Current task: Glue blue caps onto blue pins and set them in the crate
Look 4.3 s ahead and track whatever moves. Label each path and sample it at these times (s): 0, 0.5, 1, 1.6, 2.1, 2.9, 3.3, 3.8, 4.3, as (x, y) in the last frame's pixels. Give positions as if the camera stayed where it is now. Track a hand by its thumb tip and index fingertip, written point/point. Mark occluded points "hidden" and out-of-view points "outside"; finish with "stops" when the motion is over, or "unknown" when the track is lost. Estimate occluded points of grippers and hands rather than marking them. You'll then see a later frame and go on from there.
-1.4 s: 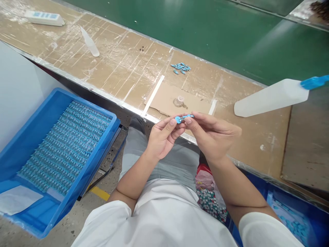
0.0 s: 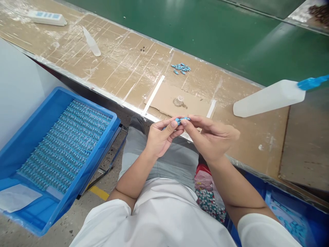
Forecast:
round blue cap: (177, 121) (180, 123) (180, 136) (182, 141) (182, 147) (182, 129) (181, 132) (177, 133) (168, 131)
small blue pin: (185, 119) (188, 121) (189, 131) (191, 136) (193, 143) (191, 130) (190, 134) (187, 135) (176, 132)
left hand: (177, 122)/(178, 117) (180, 125)/(180, 119) (183, 136)/(178, 131) (184, 144)/(177, 139) (183, 147)/(179, 142) (174, 128)/(181, 130) (180, 139)/(181, 131) (178, 143)/(182, 132) (166, 141)/(173, 132)
right hand: (184, 124)/(190, 117) (186, 125)/(192, 120) (182, 139)/(192, 127) (185, 141)/(191, 128) (185, 144)/(193, 140) (186, 133)/(196, 126) (184, 135)/(192, 131) (181, 138)/(192, 128) (170, 133)/(176, 127)

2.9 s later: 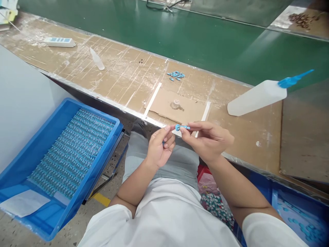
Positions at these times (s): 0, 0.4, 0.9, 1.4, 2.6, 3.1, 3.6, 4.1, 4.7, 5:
round blue cap: (177, 128) (177, 130) (173, 131) (165, 130) (141, 90) (138, 91) stops
small blue pin: (185, 128) (184, 131) (181, 132) (171, 130) (141, 88) (137, 89) stops
round blue cap: hidden hidden hidden hidden (113, 133) (122, 132) (138, 126) (148, 125) (147, 125) (142, 123)
round blue cap: hidden hidden hidden hidden (114, 141) (122, 138) (133, 138) (136, 136) (140, 134) (142, 133)
left hand: (170, 126)/(176, 128) (175, 135)/(176, 129) (174, 140)/(176, 129) (164, 138)/(169, 130) (108, 130)/(113, 118) (116, 126)/(123, 116) (133, 126)/(137, 122) (149, 129)/(147, 121) (145, 127)/(145, 122) (141, 124)/(139, 120)
right hand: (181, 130)/(188, 124) (180, 133)/(185, 128) (176, 135)/(185, 126) (167, 131)/(172, 126) (140, 91)/(140, 85) (124, 136)/(126, 132) (138, 129)/(140, 128) (149, 126)/(147, 124) (152, 119)/(155, 114) (172, 79)/(174, 80)

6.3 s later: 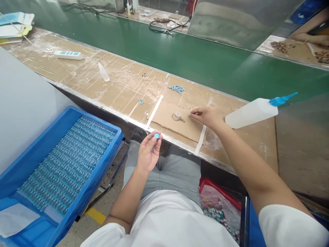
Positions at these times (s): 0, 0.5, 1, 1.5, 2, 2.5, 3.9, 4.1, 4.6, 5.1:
round blue cap: (156, 136) (158, 135) (159, 136) (160, 136) (159, 135) (158, 135) (171, 136) stops
small blue pin: (191, 113) (191, 113) (182, 111) (182, 111) (181, 111) (181, 111) (178, 133) (177, 133) (176, 134) (175, 135)
left hand: (156, 137)/(154, 132) (157, 138)/(156, 132) (159, 137)/(158, 132) (159, 137)/(158, 132) (158, 137)/(158, 133) (157, 136)/(157, 133) (169, 136)/(170, 131) stops
right hand: (191, 115)/(191, 114) (192, 114)/(192, 111) (183, 112)/(183, 107) (183, 112)/(183, 109) (183, 113)/(182, 110) (182, 113)/(181, 110) (179, 136)/(182, 130) (178, 137)/(181, 131) (176, 138)/(179, 131) (175, 139)/(178, 133)

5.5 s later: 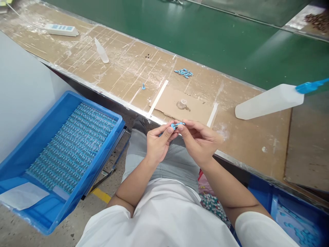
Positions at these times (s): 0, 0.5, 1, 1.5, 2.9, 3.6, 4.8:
round blue cap: (173, 126) (172, 127) (174, 131) (171, 139) (172, 129) (173, 131) (159, 126)
small blue pin: (180, 124) (179, 126) (181, 129) (178, 134) (181, 128) (181, 131) (165, 121)
left hand: (173, 127)/(172, 122) (173, 129)/(172, 123) (174, 132)/(173, 128) (172, 139)/(168, 137) (160, 127)/(169, 127) (173, 139)/(176, 130) (151, 132)/(149, 123)
right hand: (180, 129)/(184, 121) (178, 130)/(182, 124) (178, 130)/(183, 125) (173, 137)/(175, 130) (177, 131)/(189, 120) (175, 133)/(185, 127) (162, 124)/(166, 116)

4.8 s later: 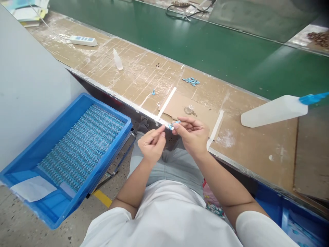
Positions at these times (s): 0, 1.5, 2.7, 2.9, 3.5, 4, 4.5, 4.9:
round blue cap: (171, 127) (155, 95) stops
small blue pin: (177, 123) (155, 93) stops
round blue cap: hidden (138, 130) (167, 131) (160, 126) (154, 120) (159, 121) (166, 124) (168, 124)
small blue pin: hidden hidden hidden hidden (191, 84) (200, 96) (202, 110) (202, 104)
round blue cap: hidden (139, 133) (156, 134) (159, 134) hidden hidden hidden hidden
left hand: (163, 133)/(162, 124) (133, 125)/(139, 116) (166, 131)/(166, 127) (159, 126)/(160, 121) (153, 119)/(153, 117) (158, 123)/(158, 118) (165, 126)/(164, 121) (168, 126)/(167, 121)
right hand: (174, 125)/(177, 118) (143, 136)/(140, 129) (168, 132)/(167, 129) (181, 123)/(182, 118) (191, 85)/(194, 86) (200, 97)/(199, 96) (202, 111)/(202, 109) (204, 104)/(205, 102)

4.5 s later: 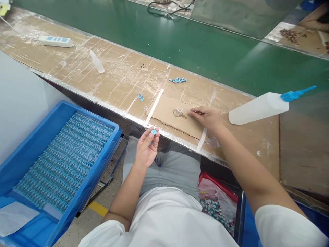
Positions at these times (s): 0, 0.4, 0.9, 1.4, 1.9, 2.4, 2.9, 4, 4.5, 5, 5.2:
round blue cap: (154, 132) (156, 132) (157, 131) (157, 131) (163, 126) (168, 132) (167, 133) (165, 134) (164, 134) (162, 137) (161, 141)
small blue pin: (191, 111) (190, 106) (183, 107) (183, 108) (186, 106) (176, 128) (174, 130) (171, 131) (170, 133) (169, 135) (167, 137)
left hand: (153, 134)/(152, 128) (156, 134)/(154, 128) (155, 133)/(155, 128) (157, 134)/(156, 128) (161, 128)/(162, 124) (167, 132)/(169, 129) (165, 133)/(167, 130) (164, 135)/(165, 130) (163, 136)/(163, 131) (162, 139)/(161, 133) (161, 143)/(161, 137)
right hand: (190, 113)/(190, 111) (191, 106)/(192, 104) (184, 108)/(183, 105) (185, 108)/(185, 104) (189, 106)/(191, 103) (177, 131)/(182, 126) (174, 133)/(179, 128) (170, 135)/(175, 128) (168, 137)/(174, 128) (166, 138)/(171, 129) (164, 142)/(169, 130)

